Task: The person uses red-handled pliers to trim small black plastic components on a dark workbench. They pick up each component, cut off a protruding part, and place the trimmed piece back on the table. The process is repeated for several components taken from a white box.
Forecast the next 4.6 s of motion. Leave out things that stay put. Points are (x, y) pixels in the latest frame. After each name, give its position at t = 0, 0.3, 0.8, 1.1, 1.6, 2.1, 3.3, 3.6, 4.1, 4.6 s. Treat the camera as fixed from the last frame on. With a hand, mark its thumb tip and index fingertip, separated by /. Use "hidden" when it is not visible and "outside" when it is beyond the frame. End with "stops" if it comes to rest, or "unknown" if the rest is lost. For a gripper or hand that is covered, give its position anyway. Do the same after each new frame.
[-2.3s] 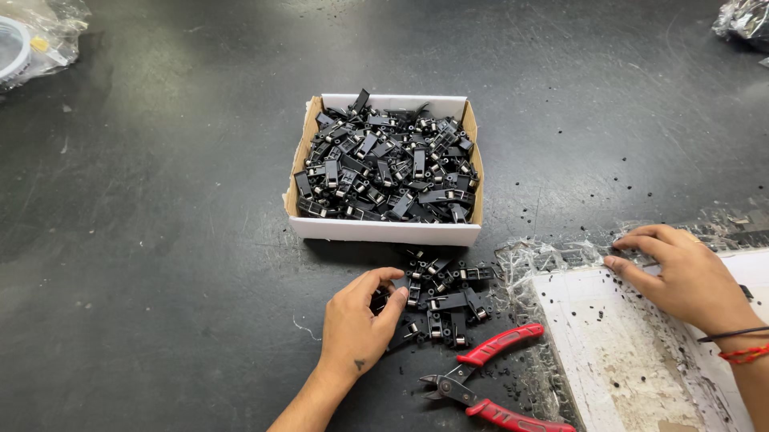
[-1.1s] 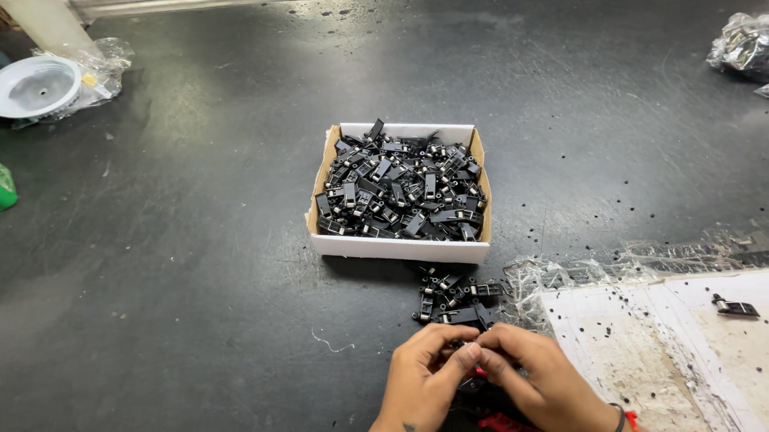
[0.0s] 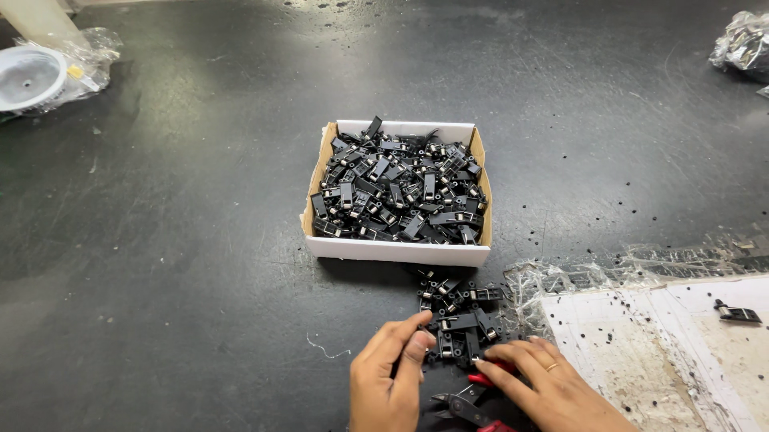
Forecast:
red-handled cutting pliers: (484, 408) (498, 396) (516, 399) (498, 409) (502, 408) (504, 407) (506, 414) (509, 423) (510, 412) (509, 415)
black plastic component with metal roller: (415, 342) (400, 344) (403, 366) (415, 383) (423, 391) (421, 405) (424, 412) (424, 422) (421, 402) (418, 407)
left hand: (422, 338)/(426, 314) (421, 333)/(420, 323) (428, 351)/(430, 340) (447, 369)/(449, 360) (456, 380)/(459, 369) (456, 390)/(456, 378) (465, 404)/(462, 388) (466, 408)/(461, 393) (460, 395)/(467, 390) (460, 404)/(465, 401)
right hand: (509, 406)/(479, 359) (515, 411)/(485, 362) (497, 411)/(484, 352) (486, 415)/(471, 355) (488, 414)/(479, 357) (503, 411)/(485, 365) (485, 420)/(481, 365) (506, 423)/(487, 383) (488, 414)/(481, 360) (507, 425)/(486, 378)

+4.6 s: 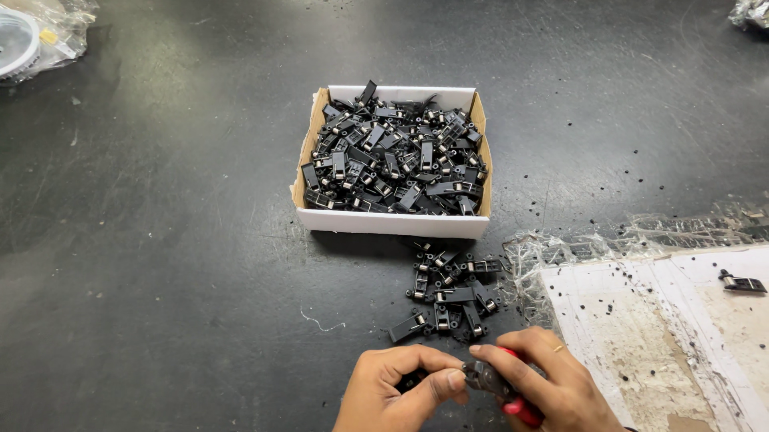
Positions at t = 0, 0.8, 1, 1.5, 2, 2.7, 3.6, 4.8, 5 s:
black plastic component with metal roller: (413, 379) (414, 371) (414, 369) (414, 364) (415, 343) (449, 343) (467, 359) (415, 286) (359, 171)
left hand: (456, 376)/(461, 373) (429, 328)/(438, 328) (441, 338)/(450, 343) (403, 323)/(417, 292) (430, 333)/(418, 315) (446, 349)/(441, 327) (461, 363)/(455, 350) (419, 290)/(417, 274) (388, 250)/(364, 207)
right hand: (504, 396)/(483, 350) (469, 378)/(469, 333) (457, 363)/(451, 337) (449, 380)/(446, 345) (455, 371)/(449, 355) (485, 351)/(485, 339) (489, 355)/(487, 349) (470, 329)/(464, 340) (467, 340)/(464, 347)

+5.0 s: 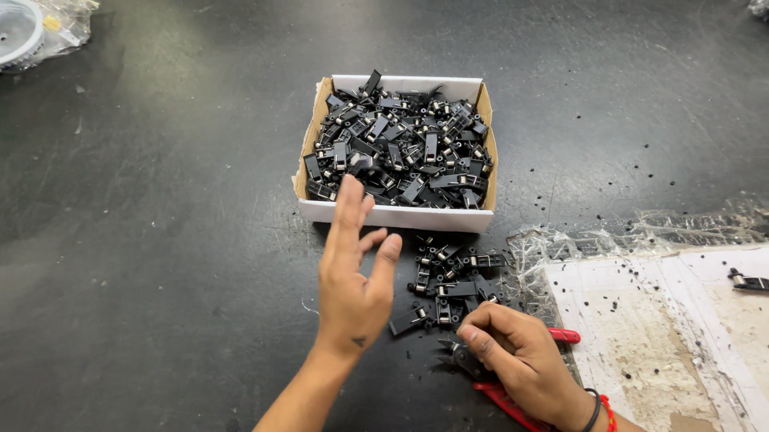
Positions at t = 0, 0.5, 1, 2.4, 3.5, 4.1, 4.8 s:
red-handled cutting pliers: (493, 372) (493, 372) (493, 372) (493, 372) (493, 372) (485, 367) (495, 334)
black plastic component with metal roller: (422, 276) (416, 260) (399, 274) (454, 294) (465, 332) (422, 328) (409, 319)
left hand: (389, 243)/(366, 199) (412, 276)/(404, 258) (379, 255)/(381, 240) (453, 303)/(457, 285) (478, 336)/(479, 317) (451, 310)/(455, 294) (448, 314)/(454, 306)
right hand: (468, 334)/(465, 341) (461, 340)/(464, 345) (462, 341)/(465, 346) (465, 287)/(465, 288) (488, 334)/(469, 331) (514, 416)/(494, 328) (491, 353)/(478, 294)

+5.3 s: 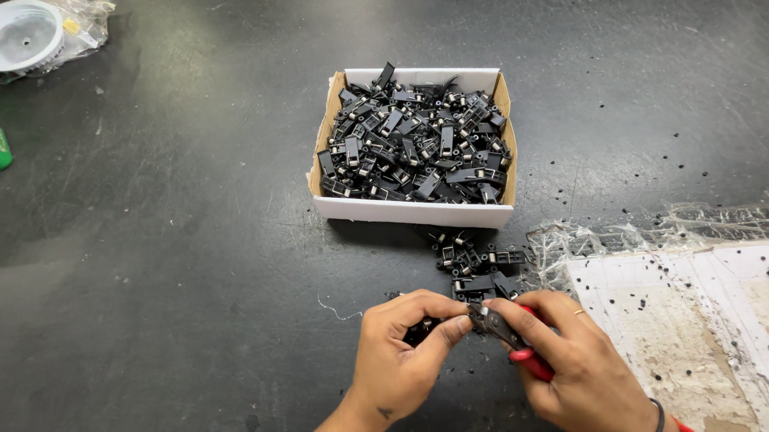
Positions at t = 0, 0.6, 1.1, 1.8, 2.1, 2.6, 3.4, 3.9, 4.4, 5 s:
red-handled cutting pliers: (517, 341) (524, 339) (517, 345) (520, 346) (513, 349) (521, 366) stops
black plastic component with metal roller: (423, 329) (424, 323) (419, 326) (420, 322) (433, 335) (454, 355) (476, 315) (494, 335) hidden hidden
black plastic component with metal roller: (397, 305) (397, 305) (397, 305) (397, 305) (397, 305) (397, 305) (397, 305) (397, 305) (397, 305) (482, 341)
left hand: (464, 323)/(464, 311) (457, 316)/(469, 321) (457, 329)/(463, 332) (456, 324)/(465, 328) (445, 302)/(453, 307) (473, 320)/(480, 304) (469, 325)/(467, 295) (486, 347)/(479, 327) (419, 269)/(409, 231) (482, 347)/(483, 330)
right hand: (518, 356)/(493, 302) (509, 347)/(495, 294) (525, 365)/(488, 305) (507, 377)/(484, 333) (488, 383)/(481, 327) (522, 347)/(524, 332) (524, 341)/(514, 326) (526, 350)/(523, 337) (523, 315)/(506, 293) (494, 348)/(496, 362)

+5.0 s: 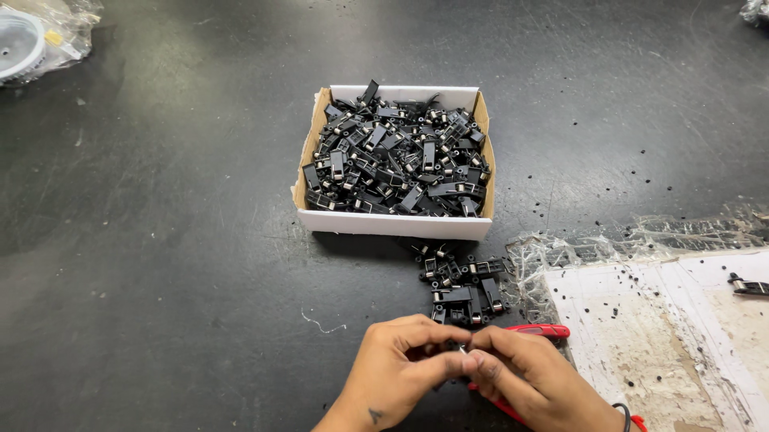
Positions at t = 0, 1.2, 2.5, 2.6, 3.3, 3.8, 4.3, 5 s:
red-handled cutting pliers: (500, 374) (500, 374) (492, 345) (492, 346) (493, 345) (496, 351) (521, 346) (523, 372)
black plastic component with metal roller: (461, 352) (461, 333) (401, 339) (400, 341) (399, 331) (399, 339) (394, 332) (416, 331)
left hand: (463, 357)/(464, 341) (461, 344)/(461, 318) (442, 326)/(447, 320) (444, 328)/(447, 321) (436, 323)/(446, 324) (438, 340)/(446, 343) (437, 328)/(444, 327) (434, 296)/(440, 303)
right hand: (475, 359)/(477, 372) (482, 333)/(462, 344) (485, 366)/(465, 300) (484, 364)/(465, 304) (478, 364)/(461, 306) (504, 364)/(466, 316) (505, 369)/(493, 318) (463, 305)/(454, 297)

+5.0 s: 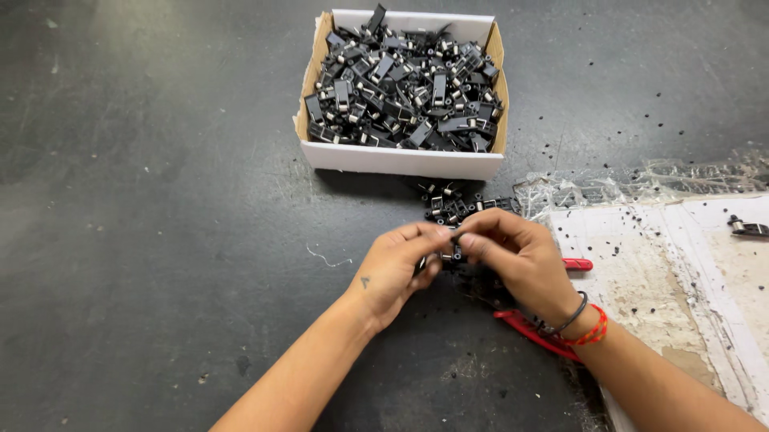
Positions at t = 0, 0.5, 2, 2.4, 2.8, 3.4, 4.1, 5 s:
black plastic component with metal roller: (425, 259) (429, 230) (437, 203) (441, 202) (444, 204) (445, 205) (426, 148) hidden
left hand: (441, 232)/(446, 239) (425, 199)/(437, 177) (430, 198)/(433, 185) (435, 207)/(437, 186) (437, 210)/(439, 188) (437, 212)/(441, 192) (415, 175)/(409, 139) (439, 224)/(436, 213)
right hand: (469, 241)/(461, 233) (449, 226)/(441, 223) (460, 202)/(453, 197) (461, 209)/(455, 203) (466, 210)/(458, 206) (466, 211)/(460, 208) (483, 181)/(472, 176) (470, 199)/(463, 199)

